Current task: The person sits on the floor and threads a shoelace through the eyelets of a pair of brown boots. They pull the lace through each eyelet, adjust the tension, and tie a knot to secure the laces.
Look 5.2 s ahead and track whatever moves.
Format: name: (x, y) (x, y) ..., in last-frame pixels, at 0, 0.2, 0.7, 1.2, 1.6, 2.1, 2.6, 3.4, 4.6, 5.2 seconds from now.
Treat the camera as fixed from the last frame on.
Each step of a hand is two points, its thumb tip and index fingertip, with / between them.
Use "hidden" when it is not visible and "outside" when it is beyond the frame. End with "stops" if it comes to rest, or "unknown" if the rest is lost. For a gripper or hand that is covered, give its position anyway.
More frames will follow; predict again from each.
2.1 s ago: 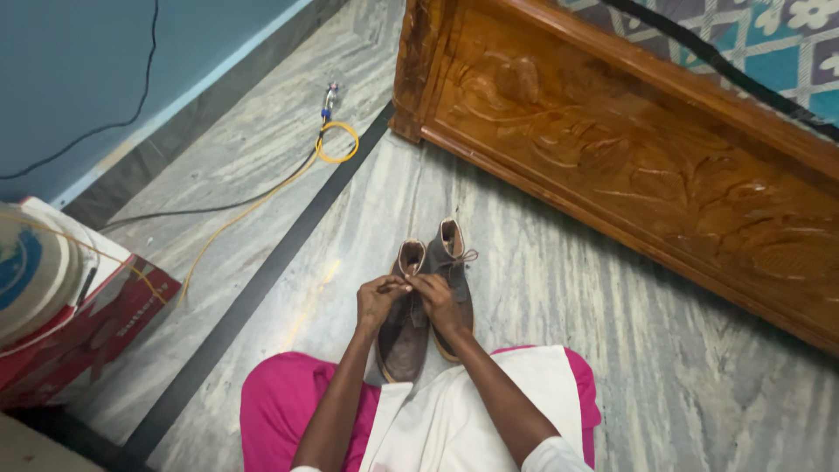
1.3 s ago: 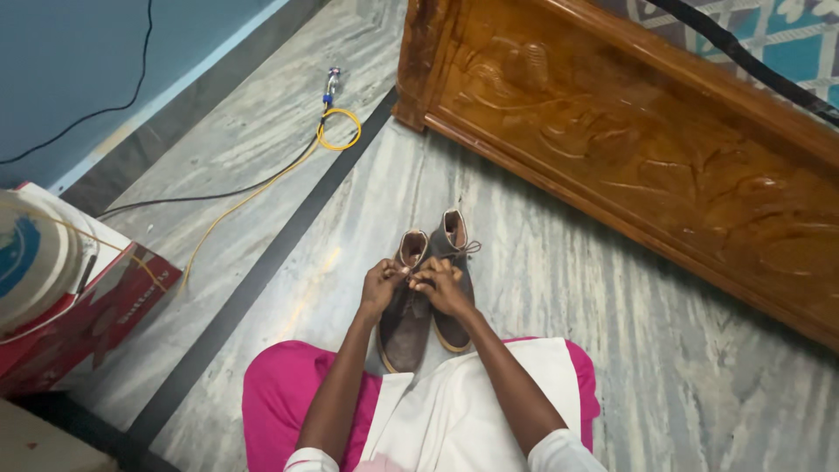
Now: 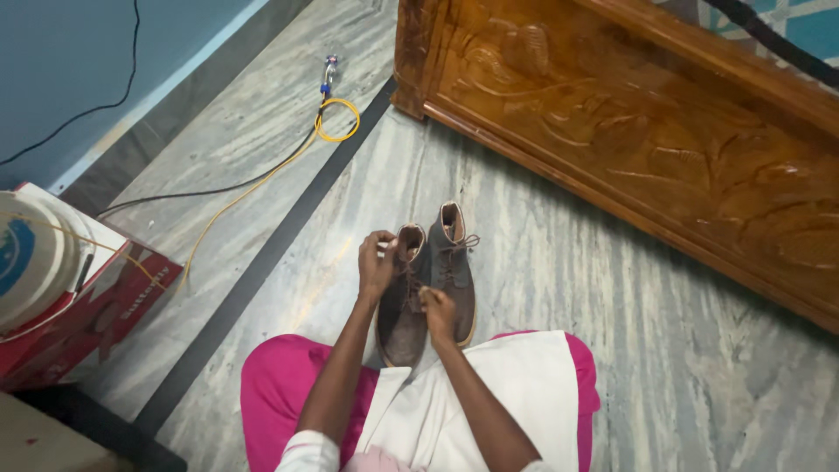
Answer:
left hand: (394, 245)/(388, 239) (391, 279)/(386, 262) (386, 274)/(385, 269) (399, 270)/(403, 261) (395, 265)/(395, 244) (410, 277)/(409, 267) (407, 277)/(403, 276) (402, 273)/(403, 274) (402, 276)/(403, 273) (432, 326)/(386, 294)
right hand: (422, 290)/(419, 290) (403, 313)/(420, 309) (447, 279)/(447, 276) (421, 265)/(418, 257) (422, 263)/(415, 263) (420, 268)/(424, 260) (423, 281)/(404, 255) (411, 278)/(407, 271) (428, 265)/(424, 259) (489, 258)/(497, 253)

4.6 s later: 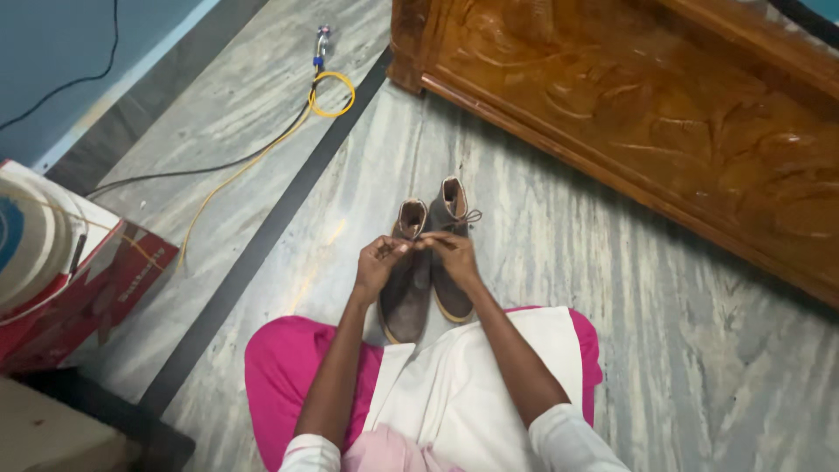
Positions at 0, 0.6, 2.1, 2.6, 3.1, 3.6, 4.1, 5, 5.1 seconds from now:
brown lace-up boot: (405, 279) (411, 270) (467, 246) (474, 251) stops
brown lace-up boot: (451, 250) (451, 250) (395, 254) (417, 272) (422, 283) stops
left hand: (402, 255)/(402, 252) (432, 305)/(386, 274) (412, 292)/(365, 256) (416, 318)/(387, 270) (426, 327)/(400, 286) (414, 254)/(427, 232) (417, 252)/(428, 238) (411, 259)/(421, 252) (412, 256)/(420, 249)
right hand: (428, 244)/(424, 238) (489, 237)/(496, 231) (424, 288)/(438, 267) (432, 262)/(432, 264) (406, 258)/(414, 259) (425, 253)/(426, 255) (427, 250)/(431, 243) stops

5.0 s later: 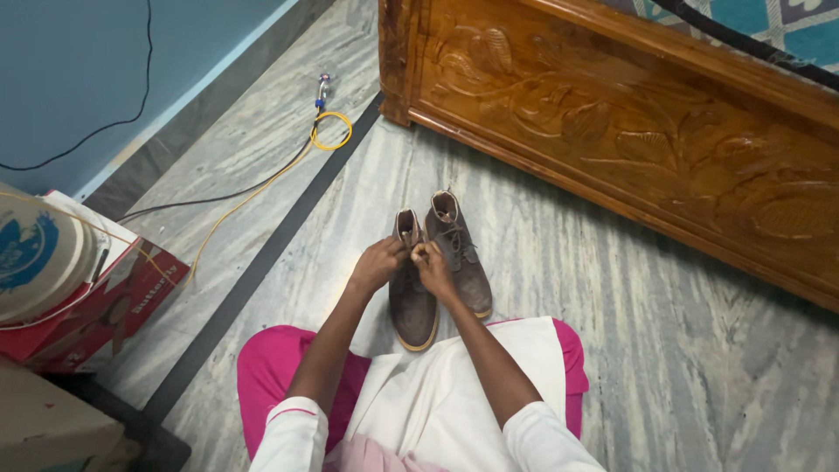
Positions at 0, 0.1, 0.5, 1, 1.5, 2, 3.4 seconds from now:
left hand: (399, 260)/(408, 253) (400, 258)/(407, 252) (405, 241)/(403, 232) (381, 236)/(385, 238) (399, 249)/(404, 250) (408, 258)/(415, 245) (394, 245)/(397, 246)
right hand: (414, 254)/(415, 252) (415, 253)/(417, 251) (415, 245)/(416, 244) (420, 254)/(421, 244) (417, 254)/(420, 248) (430, 245)/(426, 241) (428, 256)/(427, 242)

